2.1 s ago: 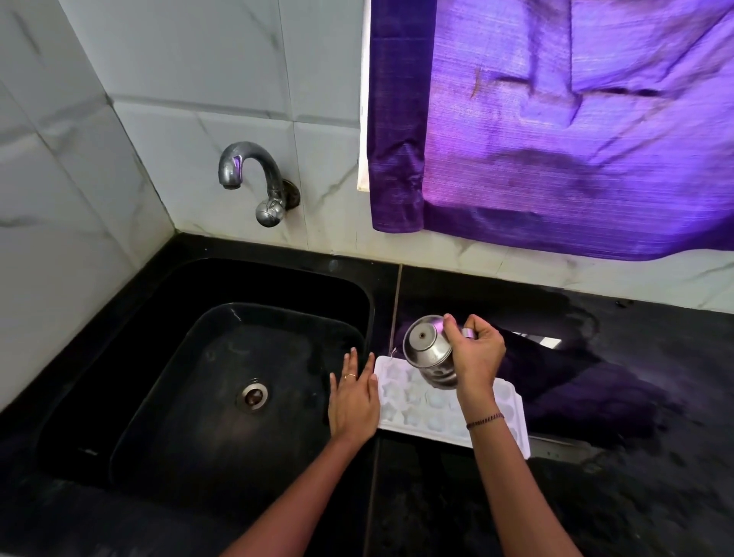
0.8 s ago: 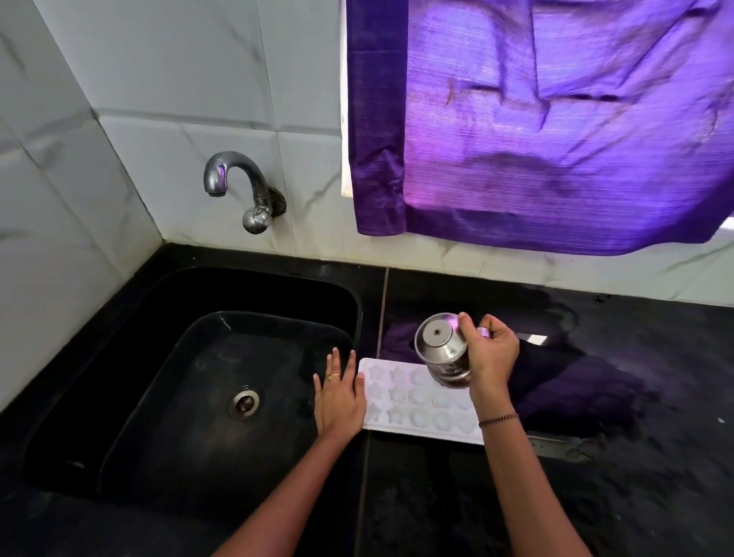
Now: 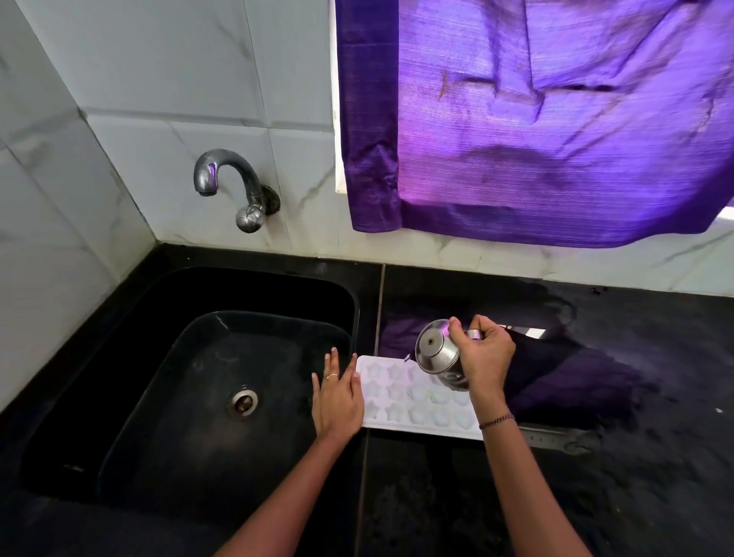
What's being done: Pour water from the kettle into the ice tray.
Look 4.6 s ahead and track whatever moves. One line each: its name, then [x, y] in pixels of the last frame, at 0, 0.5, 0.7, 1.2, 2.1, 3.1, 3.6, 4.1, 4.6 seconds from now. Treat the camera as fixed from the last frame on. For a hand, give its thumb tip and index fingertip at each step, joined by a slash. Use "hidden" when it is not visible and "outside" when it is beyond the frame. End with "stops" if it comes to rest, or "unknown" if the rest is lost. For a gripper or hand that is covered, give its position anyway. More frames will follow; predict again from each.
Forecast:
small steel kettle: [445, 353] [445, 353] [449, 353] [465, 356] [466, 359] [487, 363] [487, 364] [493, 366] [504, 366]
right hand: [452, 319]/[470, 341] [455, 320]/[473, 343] [462, 319]/[482, 345] [478, 323]/[498, 349] [477, 326]/[491, 352] [498, 330]/[510, 355] [498, 331]/[511, 357] [509, 334]/[517, 358] [519, 333]/[528, 360]

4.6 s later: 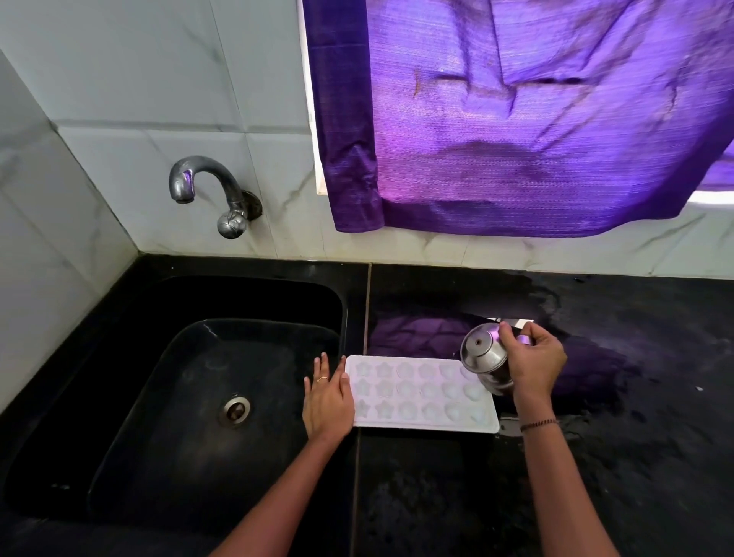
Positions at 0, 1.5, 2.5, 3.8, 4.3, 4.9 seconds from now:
small steel kettle: [490, 357] [509, 362] [511, 366] [520, 382] [519, 381] [502, 375]
right hand: [502, 324]/[512, 350] [525, 332]/[541, 356] [526, 335]/[538, 361] [530, 351]/[547, 379] [533, 352]/[553, 380] [514, 345]/[536, 373]

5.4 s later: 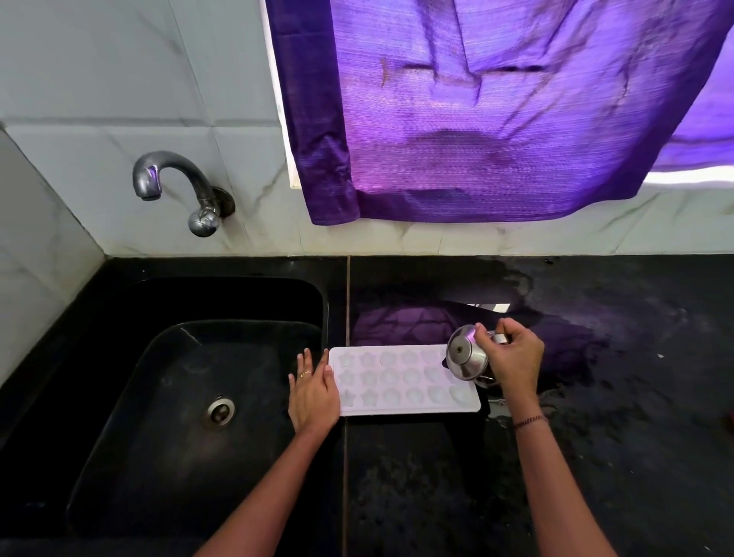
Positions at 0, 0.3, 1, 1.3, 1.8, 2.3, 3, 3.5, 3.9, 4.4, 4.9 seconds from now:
small steel kettle: [474, 354] [473, 353] [457, 353] [452, 354] [453, 353] [444, 350] [431, 351] [431, 350] [428, 344] [412, 347] [408, 344]
right hand: [478, 327]/[498, 349] [482, 326]/[501, 349] [461, 323]/[483, 344] [454, 325]/[477, 344] [453, 324]/[477, 344] [452, 318]/[476, 341] [432, 322]/[456, 341] [434, 321]/[456, 340] [436, 312]/[460, 333] [413, 317]/[436, 334] [405, 316]/[429, 332]

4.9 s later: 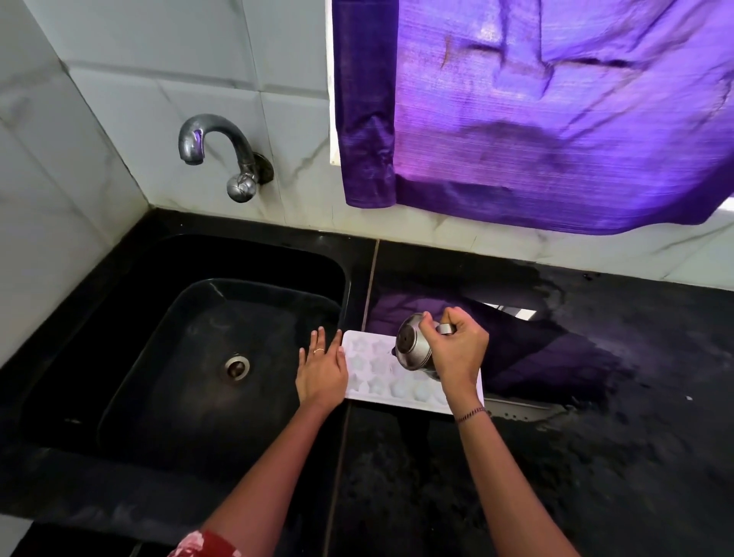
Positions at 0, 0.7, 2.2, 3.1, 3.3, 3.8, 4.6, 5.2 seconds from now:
small steel kettle: [422, 345] [418, 338] [400, 332] [387, 368] [387, 367] [388, 365] [411, 374] [412, 374]
right hand: [424, 316]/[445, 337] [435, 307]/[450, 336] [412, 300]/[427, 326] [396, 340]/[416, 365] [391, 339]/[413, 363] [395, 336]/[413, 361] [424, 346]/[443, 375] [420, 346]/[439, 372]

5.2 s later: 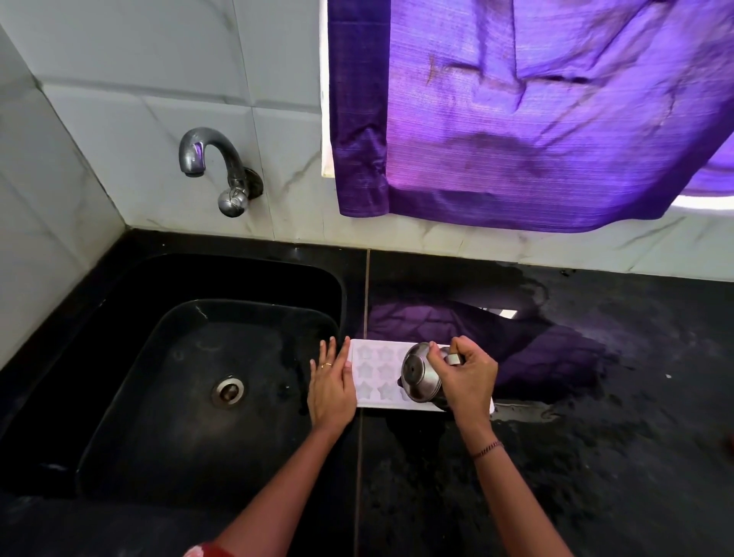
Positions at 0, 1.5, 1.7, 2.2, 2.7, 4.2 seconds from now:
small steel kettle: [428, 373] [449, 374] [449, 374] [460, 373] [470, 378] [495, 377]
right hand: [432, 345]/[456, 368] [452, 353]/[474, 372] [452, 352]/[474, 372] [472, 343]/[495, 372] [475, 354]/[498, 380] [512, 350]/[535, 381]

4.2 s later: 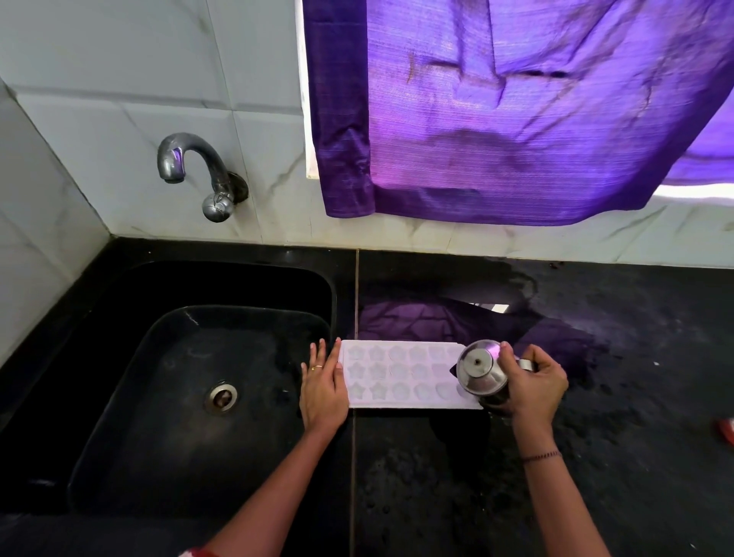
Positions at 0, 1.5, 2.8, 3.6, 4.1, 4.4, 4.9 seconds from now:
small steel kettle: [485, 372] [500, 380] [499, 373] [401, 315] [388, 295] stops
left hand: [336, 364]/[335, 338] [336, 364]/[334, 339] [335, 359]/[327, 335] [380, 301]/[389, 301] [371, 279]/[372, 281] [375, 279]/[372, 276] [350, 323]/[345, 310]
right hand: [501, 345]/[524, 375] [515, 353]/[533, 386] [509, 349]/[527, 378] [421, 291]/[432, 305] [399, 271]/[400, 265] [405, 270]/[404, 267] [476, 314]/[472, 310]

